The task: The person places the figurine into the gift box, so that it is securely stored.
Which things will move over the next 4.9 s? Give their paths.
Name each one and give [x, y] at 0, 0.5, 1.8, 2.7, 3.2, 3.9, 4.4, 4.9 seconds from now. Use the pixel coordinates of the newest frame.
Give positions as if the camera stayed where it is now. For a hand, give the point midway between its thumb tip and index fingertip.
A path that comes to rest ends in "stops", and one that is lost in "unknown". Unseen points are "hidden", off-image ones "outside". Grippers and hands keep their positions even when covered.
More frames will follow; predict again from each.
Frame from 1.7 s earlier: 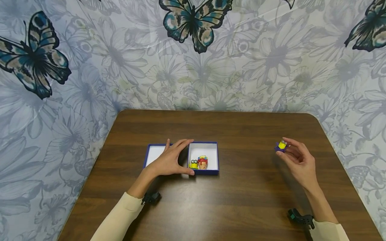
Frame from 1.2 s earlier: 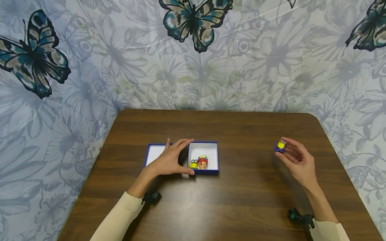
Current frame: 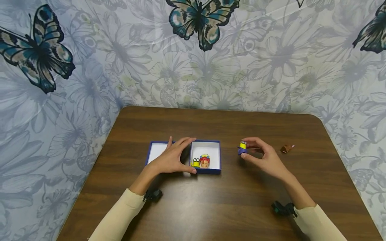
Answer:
yellow and blue minion figurine: [242, 148] [225, 148] [214, 155] [215, 161] stops
right hand: [238, 147] [220, 148] [208, 156] [207, 162] [207, 163] [225, 148] [261, 142] [285, 141]

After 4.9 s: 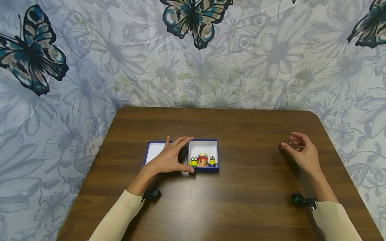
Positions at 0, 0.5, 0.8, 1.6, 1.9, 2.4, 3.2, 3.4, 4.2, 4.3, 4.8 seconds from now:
small brown and pink figurine: [283, 146] [284, 145] [284, 145] [291, 144] [290, 142] [287, 136] [282, 135] [281, 136] [268, 136] [266, 136] [251, 137]
right hand: [282, 139] [280, 145] [279, 144] [284, 143] [283, 141] [280, 135] [277, 135] [276, 137] [263, 137] [260, 137] [245, 139]

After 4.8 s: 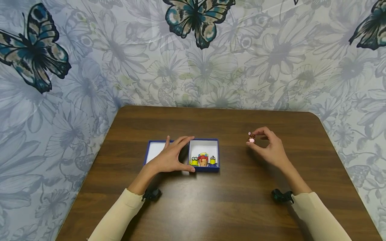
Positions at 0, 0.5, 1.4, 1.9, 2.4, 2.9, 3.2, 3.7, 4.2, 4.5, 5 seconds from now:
small brown and pink figurine: [252, 137] [232, 137] [205, 145] [196, 147] [194, 149] [194, 150] [194, 151] [194, 152] hidden hidden hidden
right hand: [245, 139] [226, 139] [199, 146] [190, 149] [187, 151] [186, 152] [187, 151] [189, 143] [169, 147] [165, 152] [165, 155]

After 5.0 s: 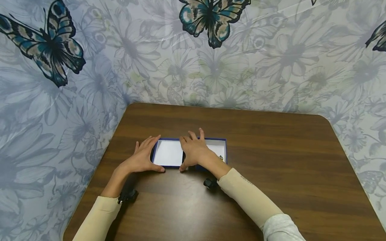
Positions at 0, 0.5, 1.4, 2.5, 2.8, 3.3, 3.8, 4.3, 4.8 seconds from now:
blue gift box lid with white interior: [168, 153] [169, 148] [191, 138] [217, 141] [216, 141] [218, 143] [221, 144] [222, 137] [221, 134]
left hand: [158, 152] [159, 147] [179, 137] [198, 143] [195, 143] [195, 142] [198, 138] [198, 140] [195, 132]
right hand: [174, 153] [175, 146] [201, 137] [228, 140] [228, 142] [227, 141] [228, 143] [229, 144] [234, 135]

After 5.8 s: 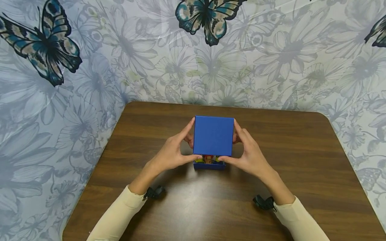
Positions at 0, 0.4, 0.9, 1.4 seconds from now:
blue gift box lid with white interior: [213, 136] [212, 137] [210, 146] [209, 149]
left hand: [192, 139] [193, 140] [193, 146] [193, 150]
right hand: [223, 141] [221, 142] [216, 147] [215, 150]

